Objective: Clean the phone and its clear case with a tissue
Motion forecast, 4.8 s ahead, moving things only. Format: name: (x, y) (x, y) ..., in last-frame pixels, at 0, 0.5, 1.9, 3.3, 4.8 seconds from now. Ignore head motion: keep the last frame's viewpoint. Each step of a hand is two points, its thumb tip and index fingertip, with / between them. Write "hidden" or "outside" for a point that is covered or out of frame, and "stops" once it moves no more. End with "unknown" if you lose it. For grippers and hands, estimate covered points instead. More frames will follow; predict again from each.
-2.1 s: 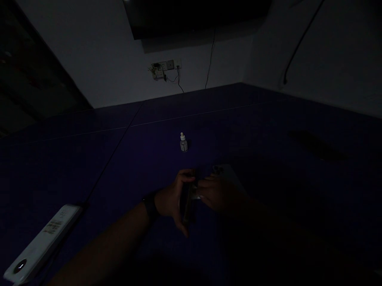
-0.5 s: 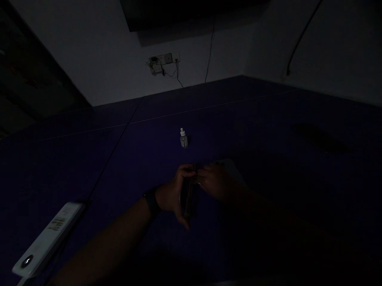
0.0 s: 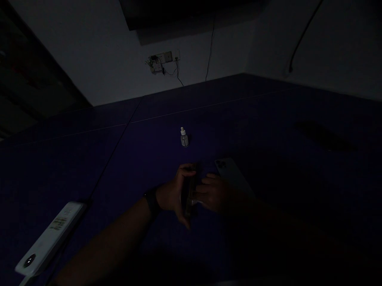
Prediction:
white tissue: (194, 203) (195, 207) (200, 207) (197, 207) (198, 179)
right hand: (195, 203)/(193, 203) (194, 208)/(193, 207) (203, 204)/(198, 204) (194, 205)/(195, 207) (199, 176)/(195, 179)

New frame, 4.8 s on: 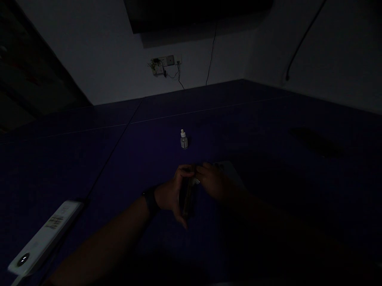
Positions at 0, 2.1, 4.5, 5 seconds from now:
clear phone case: (188, 195) (188, 175) (189, 180) (190, 180)
white tissue: (196, 181) (199, 190) (195, 202) (195, 200)
left hand: (182, 240)/(193, 177) (176, 183)/(195, 168) (190, 207)/(193, 171) (192, 206)/(193, 171)
right hand: (197, 178)/(193, 181) (192, 194)/(194, 196) (194, 198)/(194, 201) unknown

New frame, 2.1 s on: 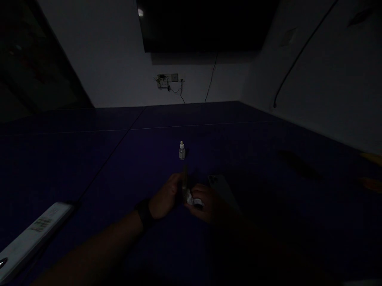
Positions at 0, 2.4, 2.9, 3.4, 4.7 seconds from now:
white tissue: (193, 200) (188, 213) (188, 211) (188, 209) (193, 215)
left hand: (174, 191)/(192, 179) (184, 216)/(189, 181) stops

